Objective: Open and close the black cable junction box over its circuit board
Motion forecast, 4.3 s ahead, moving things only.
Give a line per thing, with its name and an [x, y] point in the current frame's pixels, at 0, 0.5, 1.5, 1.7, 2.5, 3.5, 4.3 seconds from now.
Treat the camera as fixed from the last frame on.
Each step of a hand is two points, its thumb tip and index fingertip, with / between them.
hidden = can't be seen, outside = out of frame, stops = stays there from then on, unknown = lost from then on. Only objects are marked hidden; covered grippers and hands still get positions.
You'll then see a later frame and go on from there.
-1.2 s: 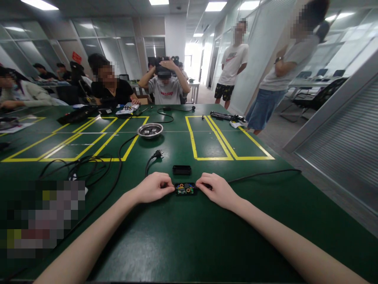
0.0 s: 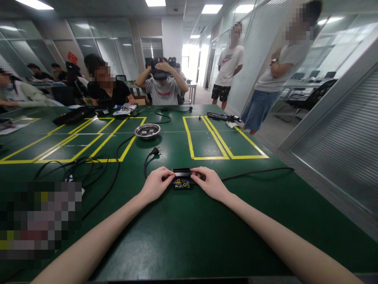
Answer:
black junction box lid: [182, 173] [181, 171] [181, 176] [181, 179] [182, 181] stops
left hand: [174, 175]/[175, 178] [173, 176]/[173, 172] [171, 180]/[173, 177] [169, 191]/[174, 178] [179, 188]/[180, 181] [181, 188]/[182, 179] [181, 194]/[180, 186]
right hand: [191, 176]/[189, 173] [189, 177]/[187, 168] [190, 178]/[188, 175] [192, 183]/[189, 180] [188, 187]/[182, 180] [185, 187]/[180, 180] [187, 193]/[183, 183]

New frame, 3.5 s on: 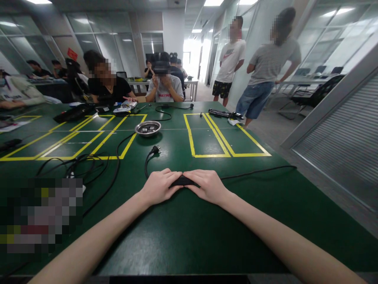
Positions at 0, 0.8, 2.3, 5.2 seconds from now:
left hand: [181, 186]/[182, 177] [182, 192]/[181, 184] [181, 189]/[179, 186] [180, 185]/[183, 184]
right hand: [186, 185]/[180, 177] [187, 191]/[183, 181] [186, 193]/[180, 183] unknown

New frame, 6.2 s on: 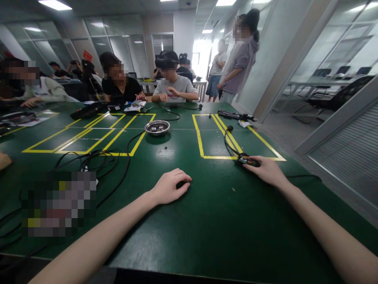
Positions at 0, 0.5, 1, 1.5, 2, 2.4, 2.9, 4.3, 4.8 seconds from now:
black junction box lid: [245, 158] [194, 188] [195, 175] stops
black junction box base: [244, 163] [193, 201] [196, 204] [196, 204] [196, 204] [196, 204] [196, 204] [191, 190] [191, 189]
circuit board with black power cable: [249, 161] [193, 197] [195, 192] [193, 189] [194, 188] [189, 181] [190, 180] [191, 188] [191, 186]
left hand: [188, 184]/[192, 184] [195, 209]/[185, 199] [188, 205]/[194, 186] [193, 202]/[196, 183] [193, 194]/[191, 184] [192, 188]/[186, 178] [180, 180]/[180, 177] [178, 188]/[174, 191] [184, 186]/[177, 189]
right hand: [237, 166]/[239, 161] [195, 207]/[189, 197] [200, 196]/[196, 189] [198, 188]/[197, 187] [207, 187]/[210, 189] [202, 181]/[203, 184] [201, 180]/[203, 183] [202, 184]/[204, 190] [200, 182]/[205, 189]

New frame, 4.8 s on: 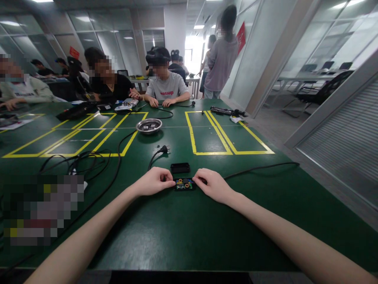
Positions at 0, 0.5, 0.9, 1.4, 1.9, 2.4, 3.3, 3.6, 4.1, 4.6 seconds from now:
black junction box lid: [180, 168] [180, 168] [182, 170] [183, 171] [183, 174] [182, 176] [184, 179] [185, 179] [184, 181] [185, 183]
left hand: [177, 184]/[171, 187] [174, 174]/[169, 178] [174, 172]/[172, 173] [173, 174]/[172, 175] [170, 177]/[171, 178] [177, 189]/[176, 175] [176, 187]/[176, 180] [177, 187]/[178, 180] [182, 187]/[184, 180] [185, 190]/[184, 183]
right hand: [194, 179]/[199, 186] [193, 174]/[195, 179] [193, 173]/[189, 169] [193, 174]/[189, 170] [192, 176]/[189, 173] [193, 176]/[190, 174] [195, 185]/[190, 181] [195, 189]/[185, 178] [191, 186]/[185, 180] [188, 189]/[185, 182]

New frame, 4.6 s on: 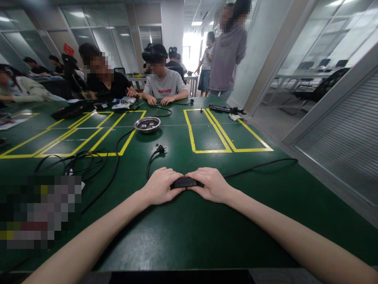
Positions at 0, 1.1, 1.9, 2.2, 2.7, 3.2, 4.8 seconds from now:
black junction box lid: [184, 181] [183, 181] [182, 180] [182, 180] [185, 180] [232, 136] [263, 143]
black junction box base: [184, 186] [183, 186] [182, 185] [182, 185] [185, 186] [232, 139] [254, 148]
left hand: [185, 189]/[183, 182] [185, 190]/[185, 174] [183, 189]/[181, 181] [183, 187]/[182, 179] [184, 181]/[185, 180] [182, 183]/[190, 173] [187, 189]/[193, 185]
right hand: [188, 187]/[184, 180] [191, 186]/[182, 178] [187, 187]/[183, 179] [189, 187]/[181, 179] [190, 190]/[179, 177] [230, 139]/[232, 127] [266, 146]/[266, 144]

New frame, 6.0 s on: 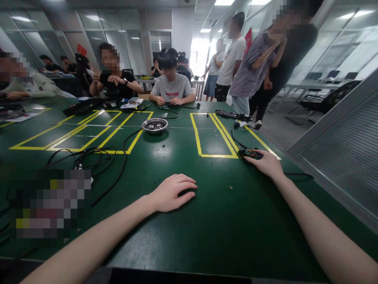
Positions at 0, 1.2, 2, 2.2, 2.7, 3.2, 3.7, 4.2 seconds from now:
black junction box lid: [252, 151] [192, 174] stops
black junction box base: [249, 156] [194, 195] stops
circuit board with black power cable: [251, 154] [194, 194] [192, 185] [191, 183] [190, 184] [190, 181] [193, 187] [190, 184]
left hand: [194, 194]/[198, 191] [194, 200]/[191, 189] [183, 184]/[190, 178] [181, 182]/[185, 181] [179, 183]/[180, 184] [178, 179]/[181, 180] [178, 186]/[178, 187] [177, 184]/[178, 185]
right hand: [244, 156]/[251, 153] [198, 218]/[189, 192] [194, 190]/[195, 179] [193, 189]/[195, 180] [196, 188]/[194, 179] [201, 180]/[200, 179] [207, 180]/[211, 188] [204, 178]/[207, 184]

